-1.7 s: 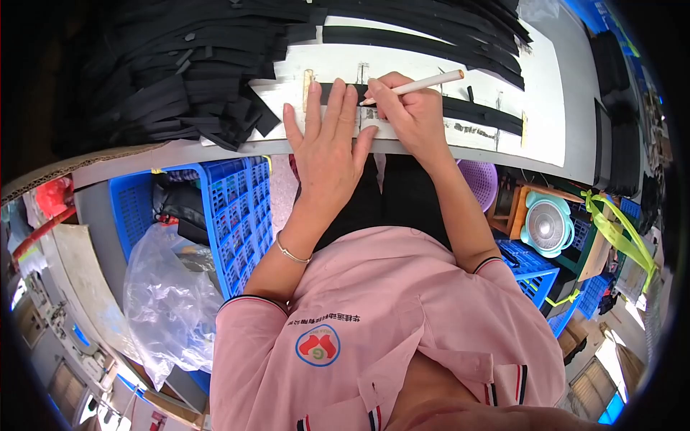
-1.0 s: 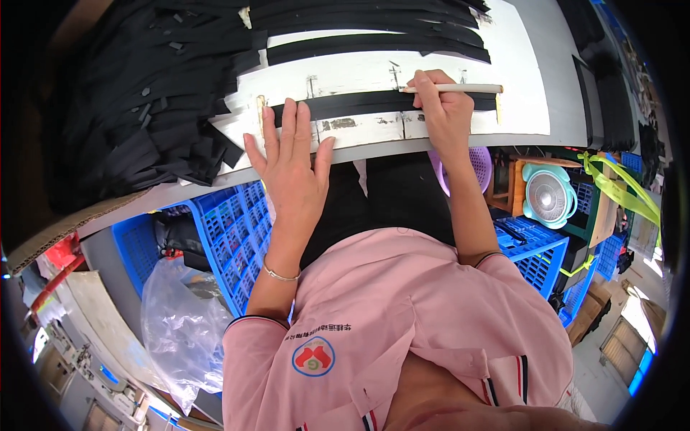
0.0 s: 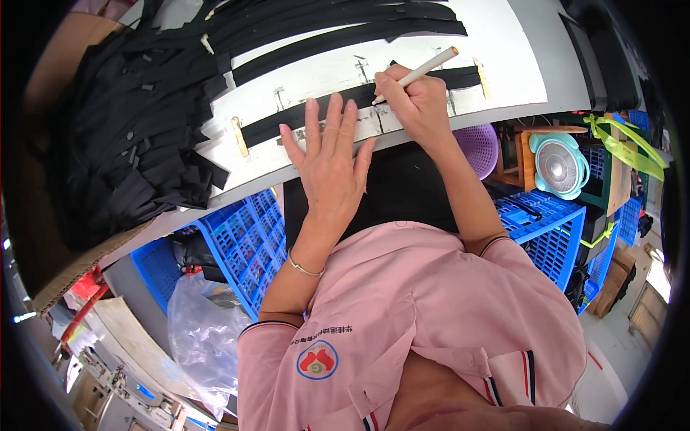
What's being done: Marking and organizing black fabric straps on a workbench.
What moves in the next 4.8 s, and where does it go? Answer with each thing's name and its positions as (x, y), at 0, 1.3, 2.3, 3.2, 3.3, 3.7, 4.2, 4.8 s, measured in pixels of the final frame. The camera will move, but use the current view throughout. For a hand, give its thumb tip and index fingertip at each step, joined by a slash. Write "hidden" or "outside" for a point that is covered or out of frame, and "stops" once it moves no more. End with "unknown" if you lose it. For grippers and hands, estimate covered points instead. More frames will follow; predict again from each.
white marking pencil: (416, 74) (482, 70) (497, 79) (496, 80) (490, 88) (450, 127) (482, 114) (341, 79)
black zipper strap: (361, 97) (364, 95) (349, 43) stops
black zipper strap: hidden hidden hidden (189, 113) (252, 115) (329, 98) (367, 88) (364, 94)
left hand: (372, 142)/(352, 107) (428, 90)/(428, 79) (402, 66)/(387, 33) (282, 88)/(280, 93) (342, 96)/(338, 90) (393, 126)/(377, 82) (306, 143)/(260, 118) (312, 145)/(266, 121)
right hand: (378, 77)/(377, 90) (451, 58)/(443, 66) (468, 66)/(457, 76) (464, 62)/(454, 68) (459, 63)/(448, 58) (432, 106)/(439, 80) (472, 92)/(473, 76) (297, 89)/(292, 92)

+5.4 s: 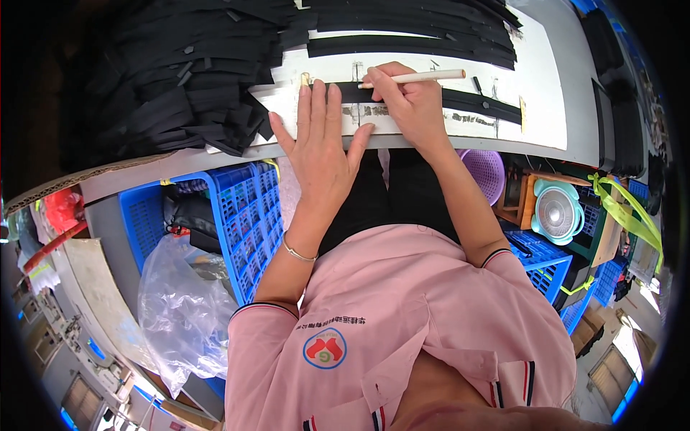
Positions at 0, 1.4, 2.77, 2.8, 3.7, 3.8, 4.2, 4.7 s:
white marking pencil: (413, 78) (480, 92) (523, 107) (523, 108) (530, 118) (532, 120) (532, 120) (529, 114)
black zipper strap: (429, 95) (435, 96) (446, 97) (446, 97) (448, 81) (443, 65) outside (428, 8)
bunch of black zipper straps: (415, 16) (415, 16) (415, 16) (415, 16) (415, 16) (422, 16) outside outside
left hand: (367, 127)/(332, 91) (429, 140)/(417, 98) (481, 113)/(480, 105) (480, 113)/(478, 106) (466, 101)/(464, 57) (462, 82)/(450, 36) (447, 5)/outside (259, 27)/(269, 3)
right hand: (373, 74)/(366, 77) (449, 77)/(442, 85) (503, 93)/(492, 98) (502, 93)/(491, 98) (510, 103)/(498, 114) (510, 105)/(498, 114) (508, 102)/(498, 110) (508, 98)/(497, 105)

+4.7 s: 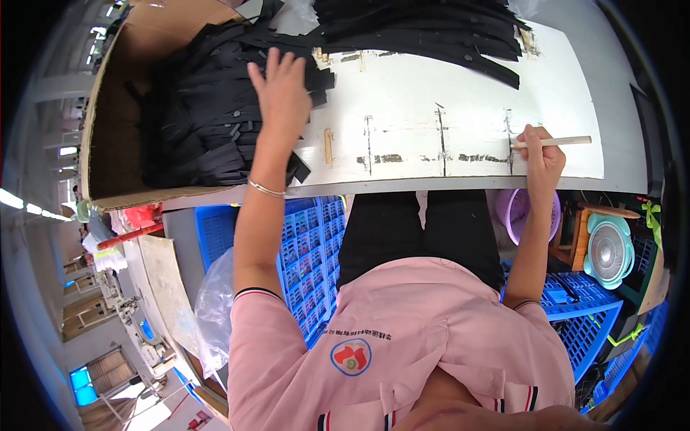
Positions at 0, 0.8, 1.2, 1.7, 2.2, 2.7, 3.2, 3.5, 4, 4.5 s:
white marking pencil: (552, 142) (493, 186) (492, 183) (532, 193) (540, 196) (454, 148) (416, 133) (419, 135) (432, 139) (493, 133)
black zipper strap: hidden (372, 137) (380, 145) (443, 130) (448, 141) (439, 142) stops
left hand: (296, 85)/(300, 63) (478, 153)/(477, 126) (479, 169)/(479, 120) (421, 173)/(391, 128) (390, 182)/(362, 143) (391, 182)/(362, 143) unknown
right hand: (527, 128)/(518, 136) (488, 160)/(494, 134) (480, 161)/(485, 136) (528, 165)/(535, 144) (535, 167)/(539, 146) (419, 135)/(409, 125) (380, 133)/(381, 135) (380, 136)/(383, 141) (393, 142)/(393, 151) (461, 122)/(454, 129)

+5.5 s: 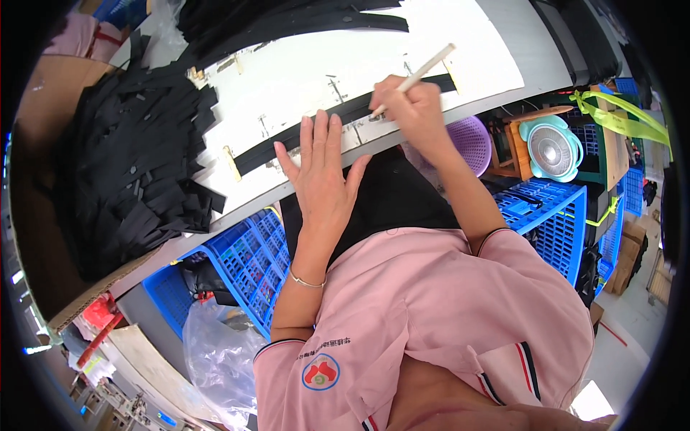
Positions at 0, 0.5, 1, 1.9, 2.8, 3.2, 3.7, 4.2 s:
white marking pencil: (413, 80) (459, 66) (457, 71) (478, 78) (473, 75) (469, 75) (454, 115) (452, 128)
black zipper strap: (343, 113) (336, 120) (337, 118) (323, 62) stops
black zipper strap: hidden hidden hidden hidden hidden hidden (250, 142) (343, 118)
left hand: (364, 158)/(334, 121) (394, 115)/(385, 97) (408, 101)/(406, 92) (374, 74)/(356, 47) (158, 171)/(152, 145) (162, 165)/(157, 153) (337, 120)/(332, 97) (351, 150)/(322, 114)
right hand: (375, 91)/(372, 109) (428, 64)/(417, 76) (426, 67)/(418, 75) (453, 69)/(439, 76) (440, 69)/(430, 75) (436, 69)/(427, 75) (422, 79)/(416, 64) (436, 105)/(441, 80)

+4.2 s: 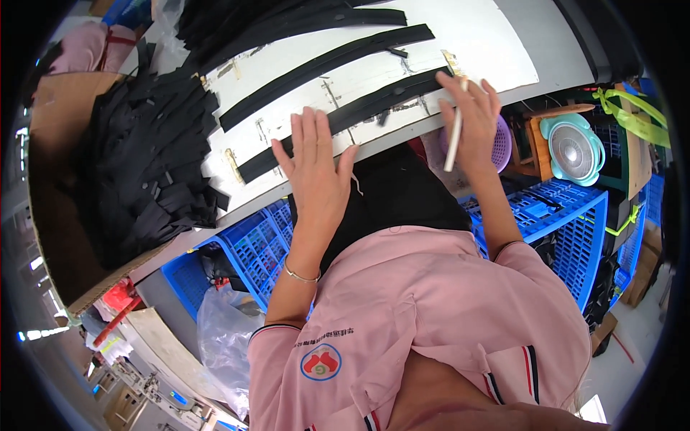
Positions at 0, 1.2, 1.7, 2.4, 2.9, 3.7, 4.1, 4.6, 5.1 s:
white marking pencil: (456, 127) (318, 103) (308, 114) (320, 114) (387, 77) (379, 79) (449, 61) (459, 59) (451, 62)
left hand: (351, 150)/(319, 115) (309, 162)/(267, 142) (309, 161)/(267, 144) (307, 163)/(267, 145) (320, 159)/(276, 136) (362, 147)/(335, 116) (357, 147)/(331, 119) (385, 117)/(373, 92) (403, 93)/(400, 83)
right hand: (439, 102)/(442, 76) (279, 120)/(279, 120) (275, 131)/(279, 129) (284, 136)/(288, 142) (352, 80)/(349, 90) (346, 92)/(349, 103) (411, 62)/(401, 75) (426, 58)/(422, 69) (418, 62)/(417, 69)

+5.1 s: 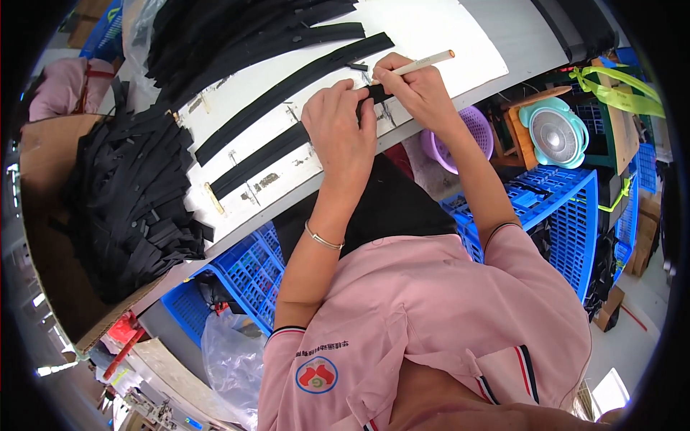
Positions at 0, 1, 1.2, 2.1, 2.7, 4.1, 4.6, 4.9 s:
white marking pencil: (413, 67) (438, 64) (436, 63) (428, 83) (445, 122) (275, 144) stops
black zipper strap: (286, 88) (269, 63) stops
black zipper strap: (302, 133) (288, 79) (283, 86) (278, 95) stops
black zipper strap: hidden hidden hidden (221, 184) (307, 133) stops
left hand: (369, 105)/(364, 96) (343, 80)/(319, 52) (317, 90)/(300, 67) (297, 146)/(284, 131) (324, 172)/(283, 142) (292, 192)/(243, 175) stops
right hand: (379, 72)/(380, 79) (408, 62)/(400, 74) (407, 61)/(398, 74) (389, 71)/(377, 67) (422, 98)/(412, 78) (248, 162)/(250, 159) (254, 167)/(259, 169) (254, 170)/(258, 173)

